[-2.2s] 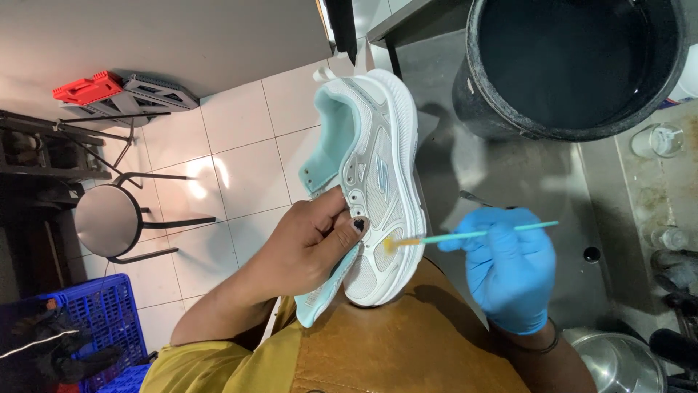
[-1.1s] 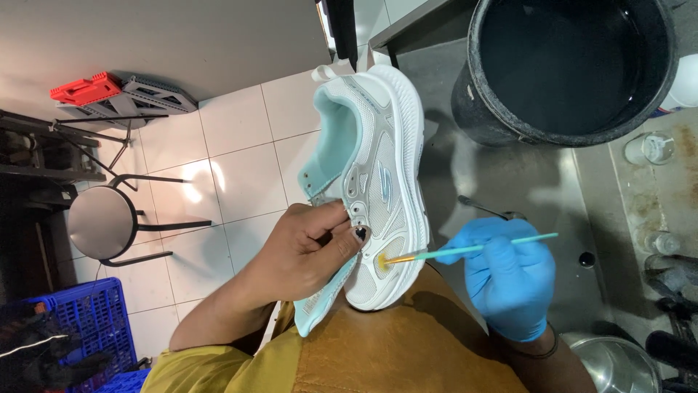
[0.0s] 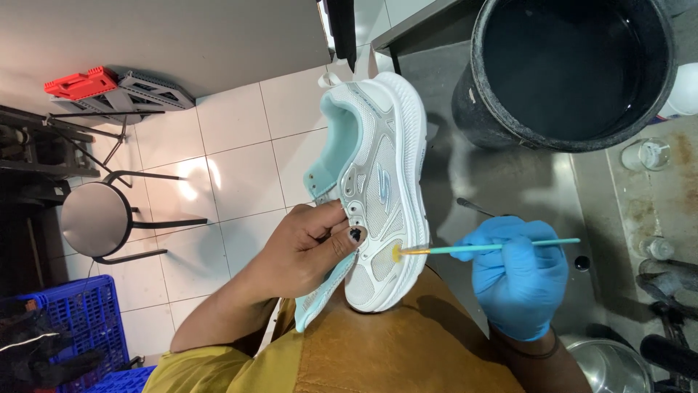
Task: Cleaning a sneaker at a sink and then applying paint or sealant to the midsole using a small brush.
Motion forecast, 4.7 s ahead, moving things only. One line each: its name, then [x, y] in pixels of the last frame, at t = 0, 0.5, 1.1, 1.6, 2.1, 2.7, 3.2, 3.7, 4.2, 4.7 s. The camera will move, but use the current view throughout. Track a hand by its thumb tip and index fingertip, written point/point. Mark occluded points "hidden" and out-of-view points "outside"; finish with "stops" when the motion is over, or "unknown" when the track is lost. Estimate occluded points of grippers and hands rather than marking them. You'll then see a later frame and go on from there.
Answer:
white and mint sneaker: [378, 194] [369, 196] [361, 196] [363, 195] [363, 197] [363, 197] [363, 199] [363, 199] [369, 198] [374, 198]
small teal paintbrush: [486, 247] [466, 254] [481, 237] [474, 250] [455, 262] [463, 256] [457, 258] [489, 246] [464, 260] [485, 230]
left hand: [358, 232]/[351, 243] [352, 230]/[361, 235] [345, 237]/[335, 252] [347, 240]/[340, 252] [349, 236]/[342, 249] [347, 236]/[350, 244] [345, 239]/[350, 246] [347, 241]/[351, 247] [347, 242]/[354, 248] [350, 246]/[360, 250]
right hand: [478, 233]/[469, 245] [471, 235]/[446, 251] [457, 233]/[457, 243] [469, 239]/[473, 243] [472, 247]/[459, 254] [476, 241]/[466, 247] [464, 237]/[469, 248] [484, 237]/[487, 243] [470, 244]/[477, 245] [511, 225]/[493, 228]

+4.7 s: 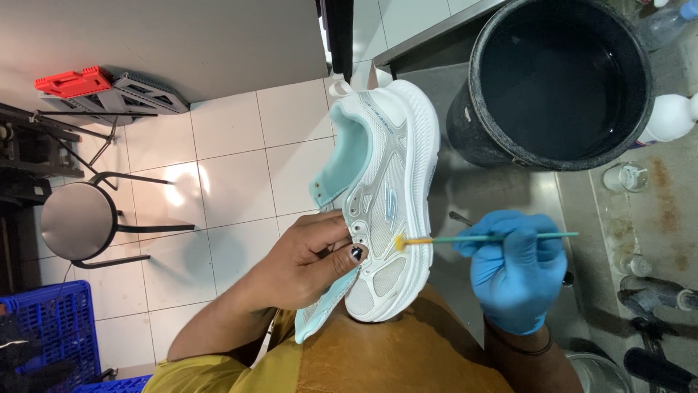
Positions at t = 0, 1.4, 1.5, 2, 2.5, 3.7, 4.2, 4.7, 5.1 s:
white and mint sneaker: [384, 203] [352, 188] [342, 178] [373, 166] [428, 154] [583, 317] [578, 298] [580, 294] [576, 286]
small teal paintbrush: [486, 238] [487, 238] [515, 229] [483, 289] [494, 320] [671, 364] [674, 347] [681, 326] [659, 322]
left hand: [361, 249]/[369, 253] [332, 209]/[350, 191] [322, 192]/[338, 177] [348, 205]/[346, 221] [409, 180]/[397, 200] [547, 303]/[548, 316] [540, 289]/[560, 289] [543, 285]/[570, 274] [540, 279]/[566, 271]
right hand: [511, 234]/[495, 236] [522, 233]/[503, 237] [550, 223]/[527, 231] [511, 285]/[498, 280] [521, 323]/[517, 326] outside/[675, 349] outside/[678, 338] outside/[673, 327] outside/[665, 315]

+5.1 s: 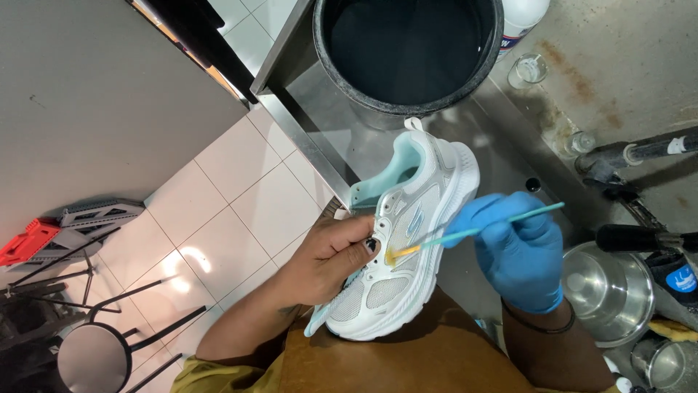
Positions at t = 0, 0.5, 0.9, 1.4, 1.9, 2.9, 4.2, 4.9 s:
white and mint sneaker: [408, 233] [408, 236] [400, 239] [388, 237] [388, 234] [337, 211] [394, 246] [381, 259]
small teal paintbrush: [476, 230] [484, 219] [480, 242] [474, 262] [462, 264] [559, 81] [474, 233] [456, 251]
left hand: [375, 243]/[400, 222] [372, 249]/[399, 226] [365, 254]/[394, 231] [361, 257]/[376, 251] [355, 248]/[379, 230] [297, 185]/[299, 216] [364, 227]/[382, 247] [349, 240]/[365, 269]
right hand: [498, 219]/[483, 220] [495, 219]/[486, 220] [500, 236]/[488, 233] [475, 270]/[461, 268] [463, 264]/[455, 262] [559, 78]/[557, 76] [494, 225]/[490, 229] [452, 247]/[437, 259]

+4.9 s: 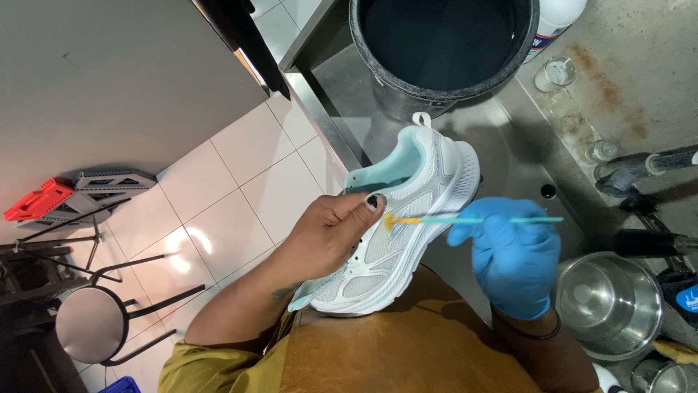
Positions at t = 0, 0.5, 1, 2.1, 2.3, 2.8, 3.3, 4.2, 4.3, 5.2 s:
small teal paintbrush: [473, 221] [470, 227] [479, 216] [508, 210] [488, 229] [462, 244] [470, 243] [473, 234] [466, 236] [467, 231]
left hand: [366, 203]/[379, 235] [365, 203]/[379, 236] [363, 206]/[374, 239] [366, 205]/[354, 234] [367, 205]/[363, 234] [365, 205]/[389, 219] [360, 209]/[383, 217] [366, 210]/[382, 228] [365, 209]/[384, 227] [366, 208]/[381, 234]
right hand: [469, 216]/[453, 228] [468, 223]/[447, 236] [487, 212]/[469, 211] [508, 207]/[491, 226] [505, 220]/[495, 228] [484, 229]/[472, 237] [475, 234]/[465, 238] [474, 228]/[461, 229] [472, 229]/[461, 229] [472, 225]/[456, 225]

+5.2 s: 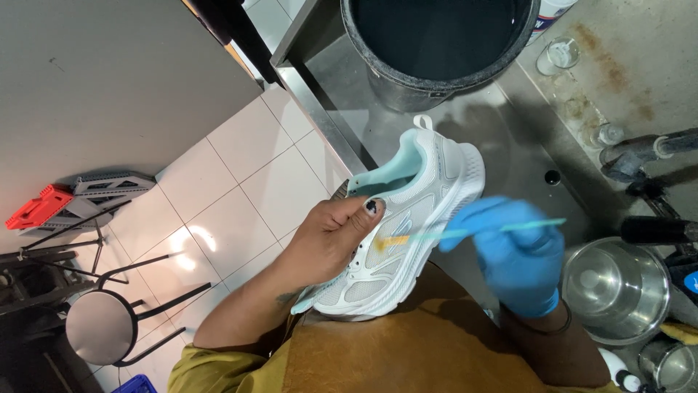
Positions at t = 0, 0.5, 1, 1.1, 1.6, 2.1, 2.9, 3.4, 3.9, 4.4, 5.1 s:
white and mint sneaker: [400, 226] [400, 227] [399, 225] [400, 225] [398, 226] [398, 227] [393, 226] [395, 193] [411, 175] [424, 169] [425, 192]
small teal paintbrush: [471, 231] [461, 241] [471, 238] [489, 222] [496, 221] [500, 212] [495, 204] [610, 80] [597, 62] [593, 73] [525, 182]
left hand: [366, 208]/[382, 234] [368, 206]/[380, 235] [375, 205]/[351, 236] [375, 206]/[352, 238] [374, 207]/[356, 239] [372, 207]/[352, 238] [360, 202]/[354, 230] [382, 157]/[399, 181] [400, 139]/[397, 171] [411, 136]/[425, 154] [407, 161]/[422, 187]
right hand: [476, 225]/[459, 226] [469, 227]/[454, 230] [487, 230]/[473, 236] [494, 227]/[481, 231] [502, 219]/[491, 227] [507, 210]/[501, 216] [512, 189]/[488, 203] [615, 81]/[611, 78] [600, 62]/[592, 62] [598, 73]/[594, 76] [560, 171]/[545, 181]

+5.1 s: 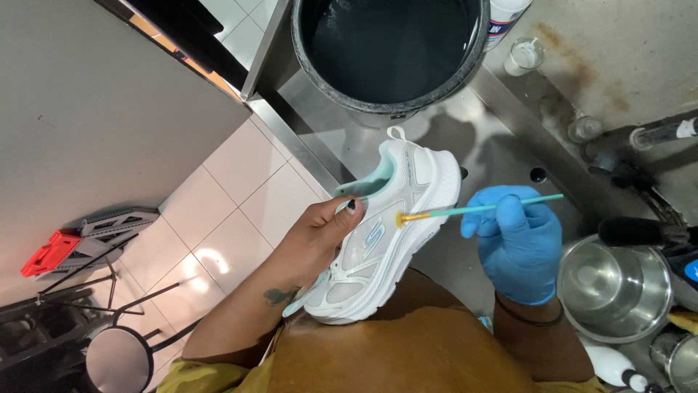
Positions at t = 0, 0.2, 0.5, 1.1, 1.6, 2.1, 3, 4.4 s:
white and mint sneaker: [380, 230] [375, 241] [370, 248] [367, 252] [370, 251] [374, 250] [370, 258] [363, 255]
small teal paintbrush: [480, 207] [462, 237] [455, 247] [450, 254] [448, 259] [439, 263] [428, 269] [556, 250]
left hand: [357, 202]/[377, 225] [353, 212]/[375, 235] [348, 219]/[373, 238] [348, 219]/[374, 240] [349, 222]/[374, 239] [343, 229]/[366, 249] [349, 233]/[325, 264] [333, 230]/[315, 260]
right hand: [512, 194]/[499, 204] [486, 214]/[470, 223] [467, 224]/[456, 227] [475, 234]/[461, 246] [464, 243]/[451, 255] [439, 254]/[424, 258] [420, 243]/[412, 226] [584, 263]/[570, 259]

